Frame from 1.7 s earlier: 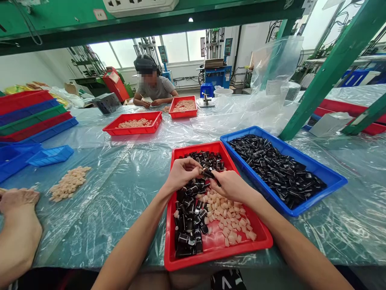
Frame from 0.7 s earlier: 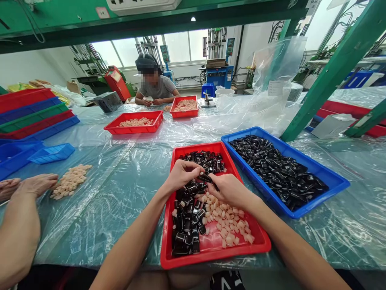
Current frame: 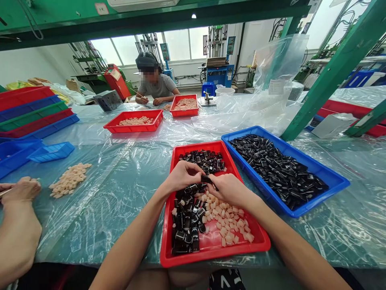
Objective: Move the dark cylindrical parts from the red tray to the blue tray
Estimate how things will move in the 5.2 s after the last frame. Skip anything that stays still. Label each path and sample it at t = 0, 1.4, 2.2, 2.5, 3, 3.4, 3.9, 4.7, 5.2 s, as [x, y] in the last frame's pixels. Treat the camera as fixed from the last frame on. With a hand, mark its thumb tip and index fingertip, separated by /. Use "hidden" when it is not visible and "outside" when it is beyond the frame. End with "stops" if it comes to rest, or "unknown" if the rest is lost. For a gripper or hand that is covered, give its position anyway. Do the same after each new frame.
handful of black cylindrical parts: [206, 179] [218, 172] [221, 182] [223, 183] [227, 178] [221, 178] [217, 170] [218, 154] [218, 160]
left hand: [199, 176]/[205, 177] [215, 174]/[217, 170] [205, 176]/[207, 174] [201, 187]/[203, 184] [207, 185]/[205, 187] [202, 182]/[203, 184] [217, 165]/[212, 166] [212, 151]/[209, 157] [213, 161]/[216, 156]
right hand: [208, 185]/[211, 185] [216, 160]/[210, 172] [210, 167]/[220, 181] [211, 168]/[222, 180] [215, 157]/[225, 174] [213, 164]/[223, 175] [211, 169]/[212, 178] [213, 153]/[212, 162] [213, 161]/[215, 168]

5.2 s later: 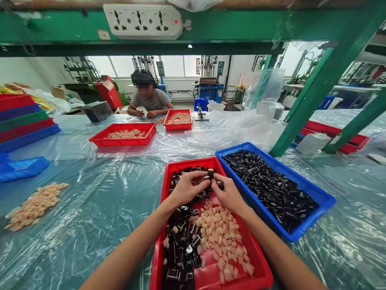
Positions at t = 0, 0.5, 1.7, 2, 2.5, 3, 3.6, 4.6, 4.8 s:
handful of black cylindrical parts: [215, 180] [215, 180] [211, 182] [210, 186] [207, 193] [206, 191] [206, 192] [269, 174] [272, 170]
left hand: [210, 181]/[212, 175] [209, 180]/[211, 175] [200, 178]/[204, 181] [201, 185]/[206, 185] [198, 194]/[199, 198] [197, 191]/[201, 196] [198, 193]/[200, 196] [197, 190]/[200, 196] [194, 189]/[195, 196]
right hand: [210, 181]/[211, 188] [207, 185]/[209, 188] [212, 187]/[213, 188] [212, 192]/[211, 190] [215, 199]/[209, 197] [212, 199]/[208, 195] [213, 198]/[209, 196] [260, 175]/[265, 178] [266, 175]/[267, 171]

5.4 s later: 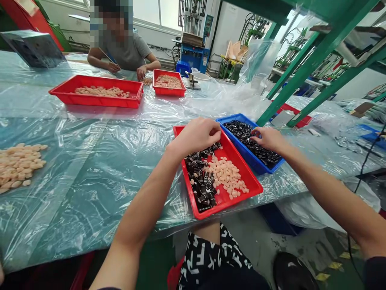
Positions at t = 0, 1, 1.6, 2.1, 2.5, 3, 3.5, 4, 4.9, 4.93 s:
pile of black cylindrical parts: [201, 171] [201, 179] [201, 172] [195, 157] [194, 156] [201, 157] stops
right hand: [249, 140]/[250, 137] [194, 178]/[183, 167] [202, 205]/[190, 172] [193, 161]/[186, 150] [198, 172]/[189, 163] [195, 192]/[190, 184] [198, 186]/[201, 173] [208, 186]/[205, 181] [198, 188]/[195, 179] [198, 188]/[196, 180]

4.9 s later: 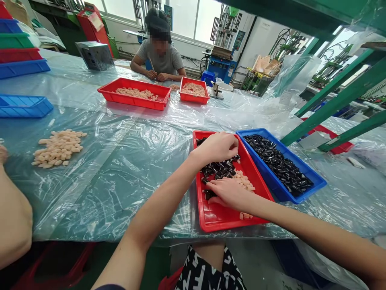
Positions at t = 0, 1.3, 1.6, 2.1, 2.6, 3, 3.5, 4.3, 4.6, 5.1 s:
pile of black cylindrical parts: [216, 168] [251, 156] stops
handful of black cylindrical parts: hidden [238, 149] [241, 149] [240, 150] [241, 150] [240, 150] [239, 152] [242, 150] [243, 149] [244, 158]
left hand: [233, 148]/[230, 156] [244, 146]/[240, 149] [242, 148]/[242, 146] [239, 149]/[240, 149] [238, 149]/[240, 150] [240, 147]/[241, 148] [239, 152]/[239, 152] [238, 145]/[241, 147] [245, 150]/[243, 144] [244, 157]/[243, 160]
right hand: [209, 200]/[208, 190] [234, 152]/[229, 152] [237, 152]/[235, 149] [237, 152]/[236, 148] [240, 152]/[236, 149] [238, 155]/[235, 150] [238, 156]/[235, 151] [243, 153]/[239, 150] [241, 153]/[238, 149] [248, 151]/[240, 164]

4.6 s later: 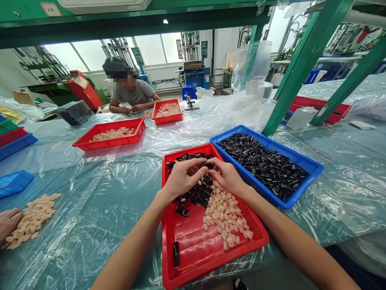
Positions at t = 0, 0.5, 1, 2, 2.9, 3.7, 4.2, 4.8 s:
handful of black cylindrical parts: [207, 166] [209, 176] [216, 176] [215, 180] stops
black cylindrical part: [177, 253] [177, 253] [177, 253] [177, 253] [184, 263] [184, 258] [183, 259] [186, 258]
black cylindrical part: [182, 211] [182, 211] [182, 211] [186, 229] [184, 212] stops
left hand: [205, 168]/[207, 160] [209, 175]/[210, 178] [198, 193]/[198, 194] [179, 228]/[184, 227] [183, 249]/[183, 261] [179, 261]/[179, 262] [178, 268]/[173, 269] [176, 264]/[173, 267]
right hand: [207, 170]/[204, 166] [205, 170]/[208, 184] [205, 170]/[216, 179] [209, 176]/[217, 184] stops

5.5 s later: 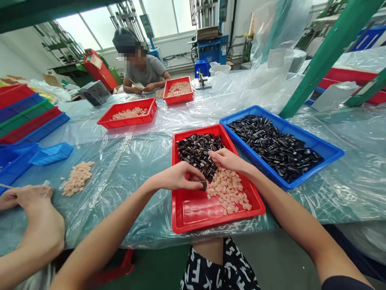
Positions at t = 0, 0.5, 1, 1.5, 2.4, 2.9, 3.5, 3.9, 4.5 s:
handful of black cylindrical parts: [215, 158] [212, 148] [221, 143] [218, 143] [213, 147] [209, 150] stops
black cylindrical part: [203, 184] [205, 144] [213, 140] [211, 141] hidden hidden hidden hidden hidden
left hand: [202, 186]/[205, 185] [206, 142]/[207, 143] [210, 143]/[212, 137] [210, 145]/[212, 138] [208, 145]/[208, 144] [202, 147]/[204, 148] [199, 154]/[201, 153] stops
right hand: [206, 152]/[221, 161] [207, 149]/[210, 153] [212, 143]/[209, 140] [209, 145]/[207, 141] [207, 149]/[212, 158] [207, 155]/[211, 157] [208, 157]/[214, 159] stops

